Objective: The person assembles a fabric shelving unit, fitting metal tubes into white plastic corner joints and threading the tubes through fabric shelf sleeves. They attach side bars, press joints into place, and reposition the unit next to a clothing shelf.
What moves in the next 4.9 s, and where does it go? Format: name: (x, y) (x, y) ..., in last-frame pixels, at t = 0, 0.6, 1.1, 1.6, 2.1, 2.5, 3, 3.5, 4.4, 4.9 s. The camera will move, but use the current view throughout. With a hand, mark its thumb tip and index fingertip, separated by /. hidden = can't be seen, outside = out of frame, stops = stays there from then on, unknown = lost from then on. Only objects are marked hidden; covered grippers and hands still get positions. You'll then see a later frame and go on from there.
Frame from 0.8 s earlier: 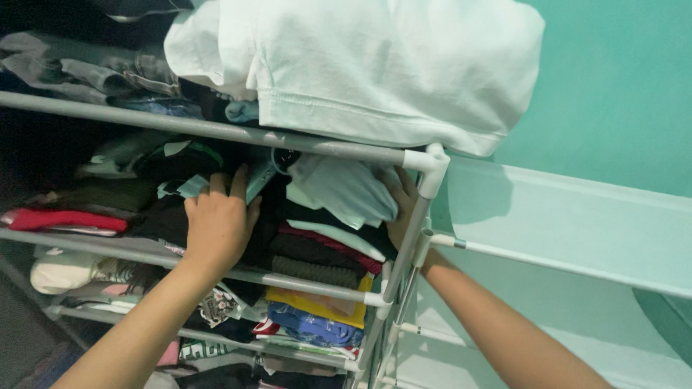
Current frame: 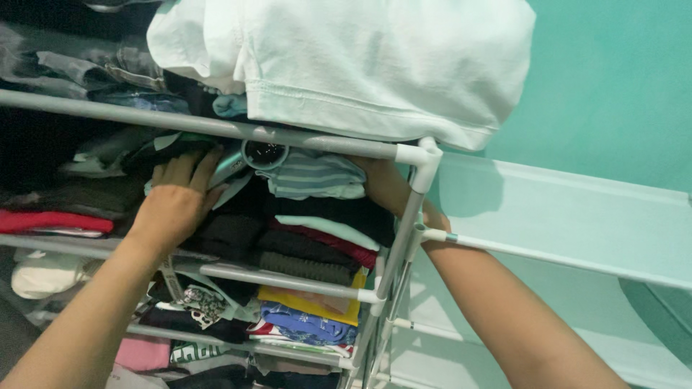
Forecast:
light blue handheld fan with lanyard: (249, 159) (279, 150) (273, 147) (267, 145) (278, 138) (264, 148) (251, 155) hidden hidden hidden
folded blue-gray striped garment: (315, 176) (316, 178) (320, 173) (315, 173) (302, 179) (314, 173) (326, 166) stops
left hand: (222, 188)/(215, 148) (245, 165)/(253, 134) (254, 155)/(254, 127) (242, 167)/(245, 130) (246, 166)/(248, 128) (251, 176)/(249, 133) (243, 183)/(235, 141) (233, 139)/(237, 108) (252, 142)/(242, 119) (272, 184)/(270, 161)
right hand: (366, 182)/(339, 153) (391, 202)/(381, 166) (375, 197)/(357, 155) (337, 170)/(344, 140) (317, 184)/(308, 159) (351, 189)/(346, 158) (550, 370)/(524, 351) (560, 386)/(542, 375) (555, 386)/(544, 382) (603, 371)/(586, 352)

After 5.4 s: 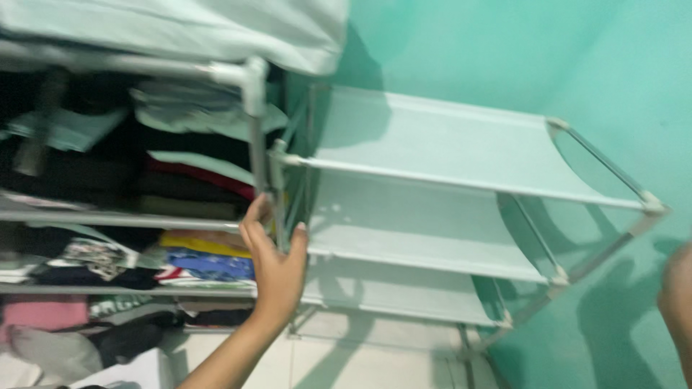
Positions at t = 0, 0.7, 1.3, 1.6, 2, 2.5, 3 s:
left hand: (305, 229)/(264, 193) (363, 259)/(354, 215) (363, 242)/(355, 205) (365, 236)/(355, 201) (362, 233)/(350, 201) (320, 208)/(274, 177) (327, 213)/(276, 185)
right hand: (672, 222)/(671, 212) (640, 194)/(628, 201) (633, 192)/(622, 197) (632, 181)/(616, 183) (630, 181)/(613, 183) (637, 181)/(622, 182) (644, 180)/(619, 186)

